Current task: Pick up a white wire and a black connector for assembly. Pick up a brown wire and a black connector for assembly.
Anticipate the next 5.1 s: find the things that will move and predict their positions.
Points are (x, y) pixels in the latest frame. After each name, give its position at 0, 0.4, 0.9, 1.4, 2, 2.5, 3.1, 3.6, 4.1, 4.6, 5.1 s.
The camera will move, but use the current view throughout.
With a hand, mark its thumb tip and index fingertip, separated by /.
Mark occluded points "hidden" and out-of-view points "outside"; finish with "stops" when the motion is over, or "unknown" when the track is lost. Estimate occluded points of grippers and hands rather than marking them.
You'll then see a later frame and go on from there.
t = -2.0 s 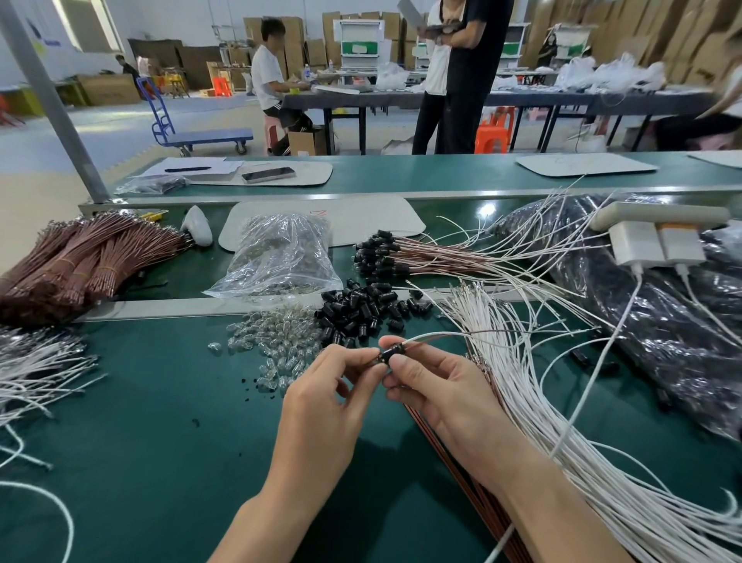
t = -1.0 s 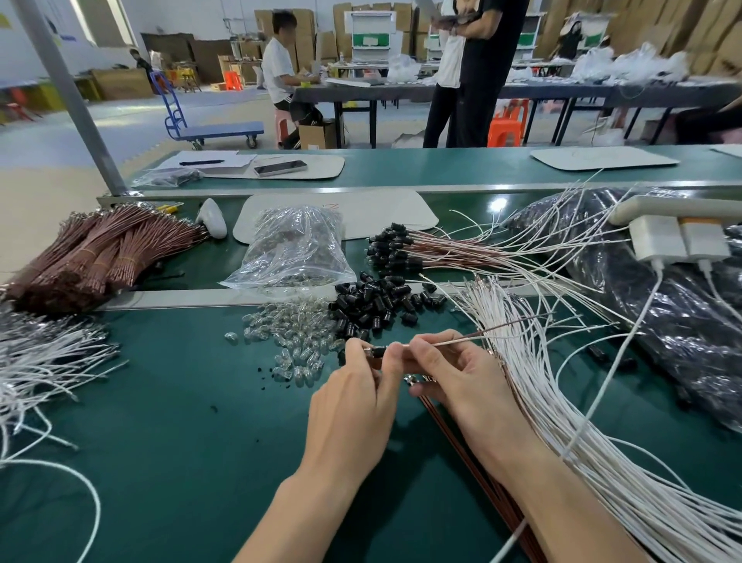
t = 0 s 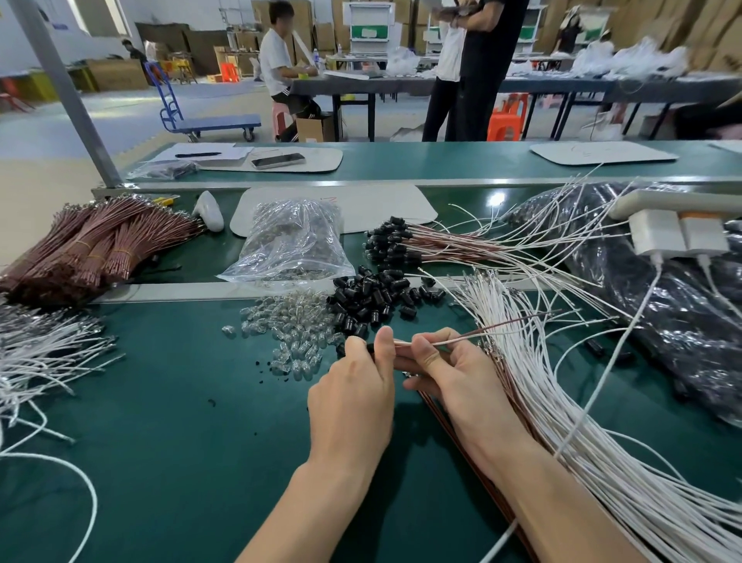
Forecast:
black socket with brown and white leads: (441, 342) (438, 346) (439, 335) (401, 323) (356, 287) (433, 196) hidden hidden hidden hidden hidden
brown wire: hidden hidden hidden hidden hidden hidden hidden hidden (354, 302) (362, 300) (371, 315)
black connector: hidden hidden hidden hidden hidden hidden hidden hidden (410, 312) (429, 281) (431, 298)
left hand: (386, 338)/(373, 368) (378, 344)/(371, 372) (395, 337)/(395, 328) (343, 316)/(358, 335) (254, 304)/(269, 301) (390, 200)/(392, 190) (479, 396)/(505, 365) (465, 396)/(474, 404) (298, 310)/(300, 309) (309, 332)/(309, 329) (323, 346)/(325, 341)
right hand: (412, 337)/(410, 344) (412, 338)/(403, 348) (412, 336)/(403, 327) (426, 324)/(411, 316) (484, 284)/(478, 262) (543, 179)/(534, 177) (517, 245)/(514, 225) (461, 267)/(450, 243) (405, 315)/(407, 298) (436, 288)/(427, 273) (431, 301)/(425, 282)

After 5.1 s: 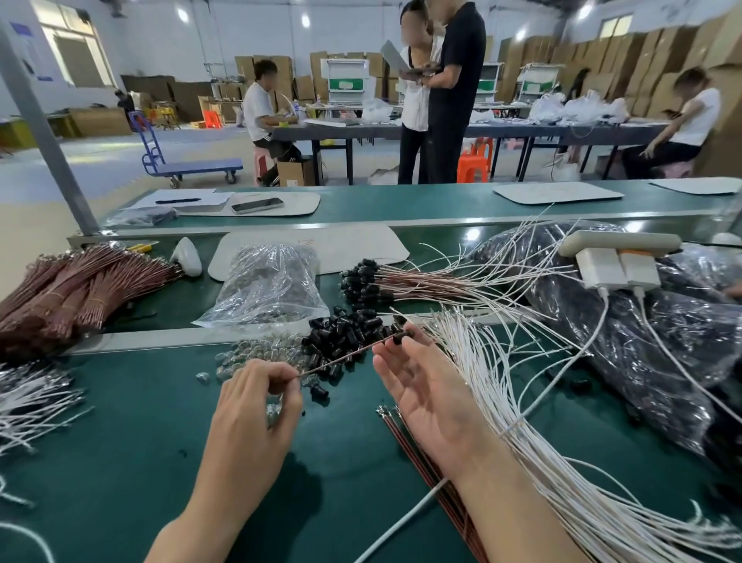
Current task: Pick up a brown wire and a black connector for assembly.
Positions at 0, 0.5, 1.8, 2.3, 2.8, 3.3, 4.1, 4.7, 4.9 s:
brown wire: (342, 358) (340, 358) (371, 358) (409, 345) (539, 333) (539, 334) (488, 341) (479, 331) (467, 327)
black connector: (399, 338) (399, 334) (332, 380) (379, 351) (515, 333) (519, 333) (468, 344) (455, 340) (431, 342)
white wire: hidden hidden hidden hidden hidden (410, 223) (278, 395) (262, 411) (248, 426)
left hand: (297, 390)/(298, 386) (296, 393)/(300, 387) (321, 395)/(319, 394) (329, 383)/(328, 372) (446, 360)/(463, 352) (421, 269)/(442, 255) (353, 426)/(357, 400) (361, 389)/(363, 386) (356, 387)/(358, 384)
right hand: (398, 341)/(393, 323) (402, 337)/(396, 325) (336, 385)/(331, 369) (376, 357)/(375, 341) (506, 339)/(518, 321) (507, 340)/(521, 322) (463, 353)/(469, 333) (462, 336)/(449, 322) (437, 341)/(425, 322)

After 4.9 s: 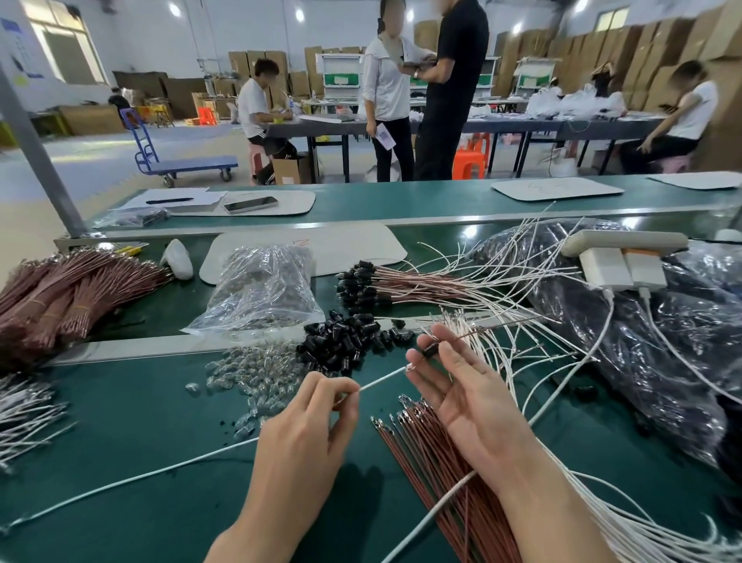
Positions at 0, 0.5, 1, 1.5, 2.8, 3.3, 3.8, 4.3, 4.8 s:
brown wire: (470, 334) (446, 346) (445, 356) (438, 356) (433, 372) (423, 372) (428, 363) (388, 357) (343, 350)
black connector: (431, 349) (407, 358) (401, 363) (390, 369) (366, 387) (356, 393) (350, 389) (305, 372) (263, 364)
white wire: (238, 445) (224, 450) (221, 453) (222, 455) (238, 457) (228, 459) (255, 447) (394, 348) (408, 326)
left hand: (353, 399)/(355, 396) (351, 393)/(350, 393) (347, 391)/(350, 393) (339, 389)/(343, 395) (351, 401)/(361, 384) (364, 411)/(381, 383) (352, 393)/(361, 377) (297, 386)/(300, 362) (259, 374)/(272, 354)
right hand: (438, 349)/(425, 329) (416, 358)/(405, 338) (412, 364)/(401, 342) (401, 369)/(387, 345) (377, 379)/(366, 369) (365, 387)/(357, 381) (401, 360)/(391, 358) (524, 324)/(506, 322) (573, 323)/(544, 315)

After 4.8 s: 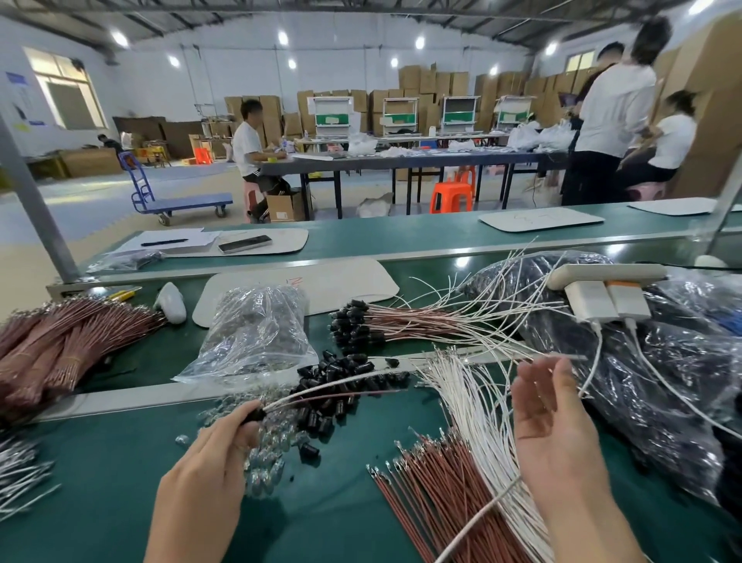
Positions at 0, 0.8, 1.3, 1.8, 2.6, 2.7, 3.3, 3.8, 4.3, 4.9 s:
brown wire: (336, 396) (447, 412) (440, 420) (446, 417) (431, 413) (429, 412) (424, 408) (415, 403) (414, 398) (410, 407)
black connector: (255, 414) (352, 441) (349, 440) (363, 432) (386, 421) (386, 421) (380, 424) (380, 420) (384, 417) (375, 423)
white wire: (400, 369) (439, 358) (436, 366) (446, 365) (437, 369) (436, 371) (432, 373) (430, 372) (431, 366) (497, 351)
left hand: (250, 426)/(264, 403) (351, 461)/(353, 443) (341, 457)/(348, 441) (332, 456)/(340, 436) (333, 446)/(348, 440) (331, 442)/(347, 439) (328, 440)/(343, 464) (332, 442)/(344, 467) (346, 450)/(353, 462) (339, 451)/(347, 465)
right hand: (561, 361)/(533, 353) (374, 424)/(365, 423) (363, 432)/(354, 431) (365, 424)/(363, 419) (361, 436)/(366, 419) (361, 437)/(365, 418) (355, 440)/(359, 410) (353, 442)/(356, 408) (356, 437)/(359, 408) (479, 360)/(487, 320)

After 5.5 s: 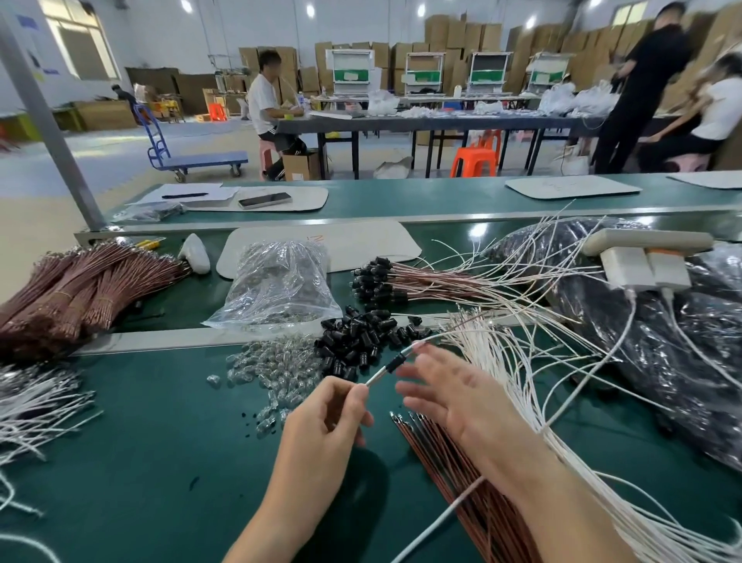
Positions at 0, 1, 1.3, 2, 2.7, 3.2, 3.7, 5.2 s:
brown wire: (429, 341) (435, 354) (434, 356) (438, 370) (444, 369) (452, 366) (456, 368) (447, 373)
black connector: (395, 362) (401, 372) (399, 374) (398, 381) (402, 375) (409, 371) (415, 370) (408, 376)
white wire: (504, 323) (503, 338) (508, 339) (530, 375) (535, 369) (545, 371) (554, 377) (539, 381)
left hand: (364, 390)/(368, 409) (367, 393)/(374, 406) (364, 393)/(370, 405) (365, 396)/(369, 402) (365, 392)/(368, 397) (322, 379)/(296, 357) (301, 394)/(298, 393) (362, 393)/(370, 373)
right hand: (419, 358)/(404, 348) (377, 383)/(387, 362) (375, 388)/(383, 356) (368, 389)/(362, 392) (372, 381)/(362, 387) (379, 374)/(369, 375) (388, 372)/(378, 374) (383, 378)/(372, 388)

